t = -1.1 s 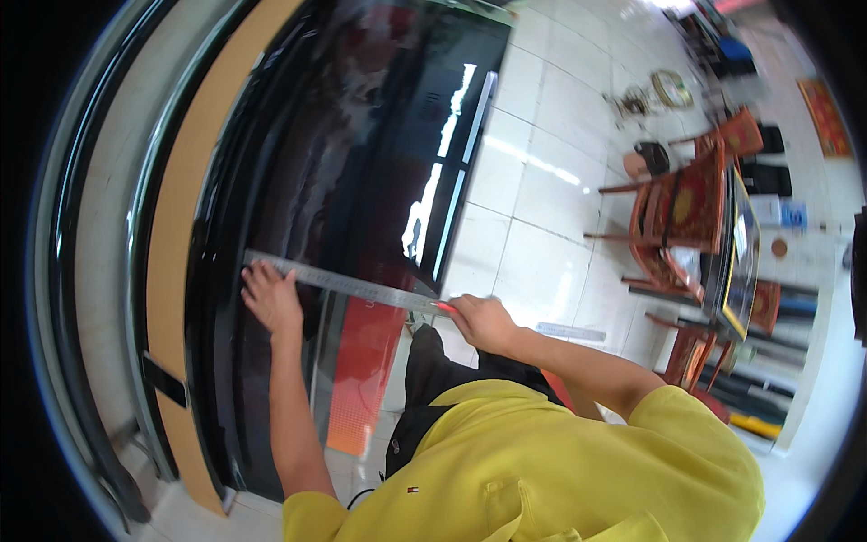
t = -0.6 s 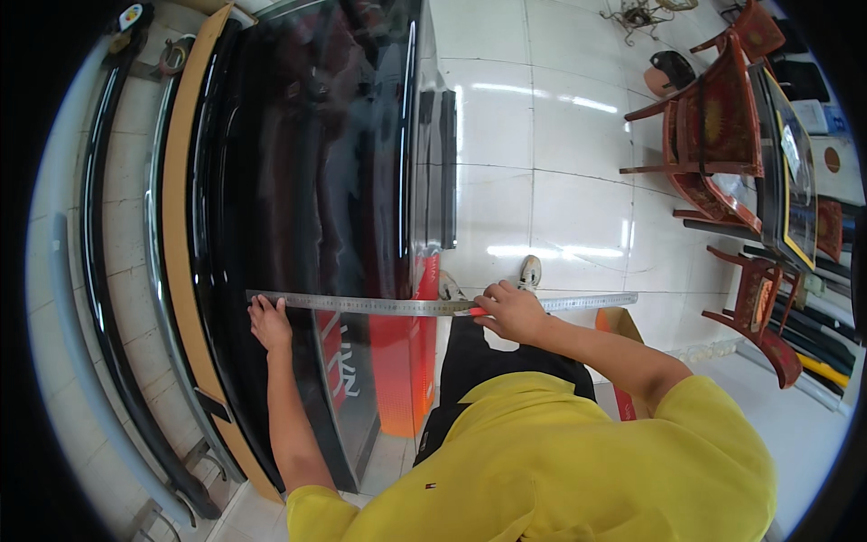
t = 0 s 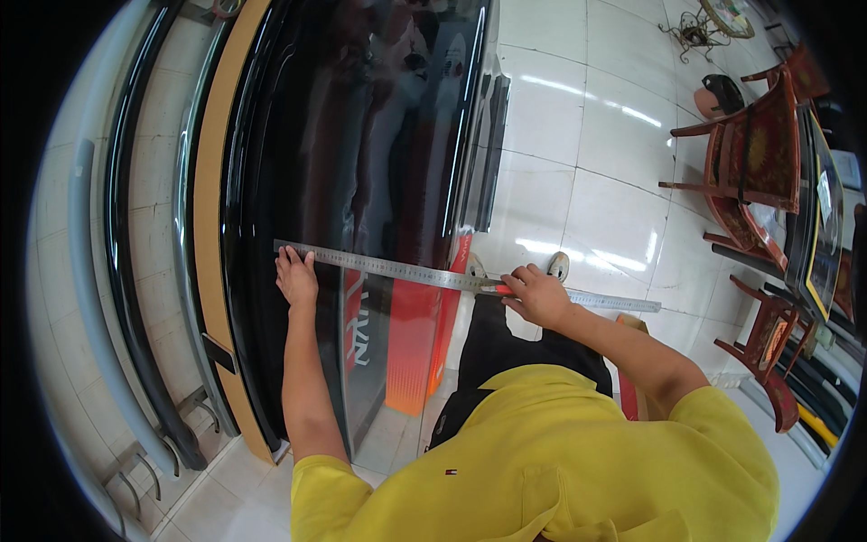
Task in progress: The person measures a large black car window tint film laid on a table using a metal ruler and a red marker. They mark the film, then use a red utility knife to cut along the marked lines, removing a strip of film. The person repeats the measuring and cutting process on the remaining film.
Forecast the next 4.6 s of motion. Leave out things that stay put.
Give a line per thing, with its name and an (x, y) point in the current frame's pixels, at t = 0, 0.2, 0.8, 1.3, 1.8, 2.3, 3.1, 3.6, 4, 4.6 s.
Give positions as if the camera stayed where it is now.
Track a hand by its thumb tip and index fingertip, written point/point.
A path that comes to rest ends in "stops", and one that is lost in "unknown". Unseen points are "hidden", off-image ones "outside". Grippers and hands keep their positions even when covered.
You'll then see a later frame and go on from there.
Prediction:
long metal ruler: (454, 280) (451, 278) (434, 273) (467, 288) (482, 288) (488, 305) hidden hidden hidden (442, 386)
red utility knife: (500, 289) (496, 287) (498, 282) (596, 315) (587, 305) (585, 245) (495, 226) (498, 229) (493, 225) (553, 231)
black window tint film sheet: (393, 142) (393, 142) (393, 142) (393, 142) (393, 142) (393, 142) (393, 142) (375, 227) (379, 231) (443, 208)
right hand: (507, 302)/(505, 280) (506, 300)/(504, 279) (504, 295)/(497, 279) (596, 328)/(593, 313) (588, 316)/(583, 301) (571, 256)/(574, 263) (489, 232)/(491, 227) (487, 231)/(488, 232) (485, 230)/(488, 229) (543, 240)/(548, 241)

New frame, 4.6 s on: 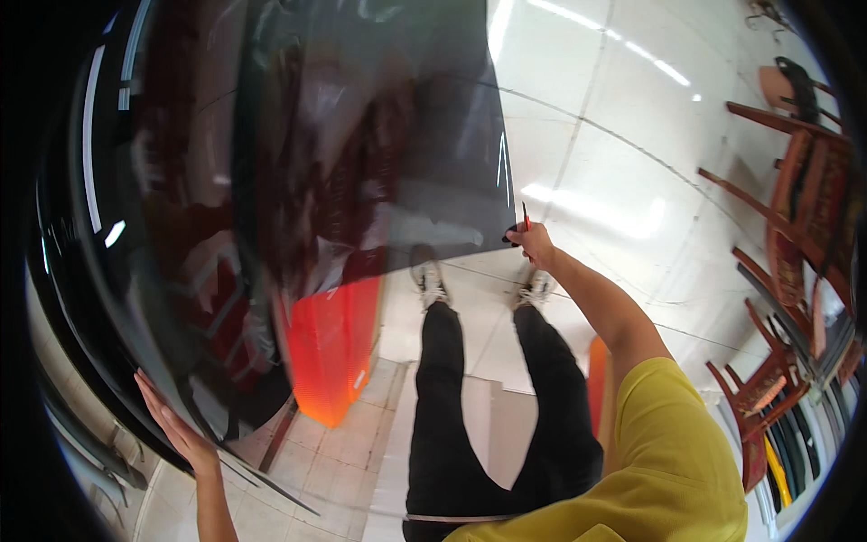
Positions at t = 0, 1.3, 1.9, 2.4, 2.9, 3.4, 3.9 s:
long metal ruler: (295, 500) (462, 365) (519, 440) (523, 445) (395, 469) (255, 425) (80, 430)
red utility knife: (526, 221) (704, 373) (699, 368) (707, 374) (652, 423) (531, 498) hidden
black window tint film sheet: (345, 176) (605, 172) (570, 177) (564, 187) (359, 201) (83, 239) hidden
left hand: (167, 413)/(147, 385) (158, 349)/(138, 330) (162, 356)/(143, 344) (164, 357)/(143, 345) (200, 406)/(166, 388) (190, 427)/(153, 405) (101, 443)/(81, 441)
right hand: (506, 234)/(515, 238) (686, 384)/(690, 388) (683, 381)/(681, 379) (691, 388)/(687, 387) (651, 426)/(642, 421) (516, 495)/(525, 494) unknown

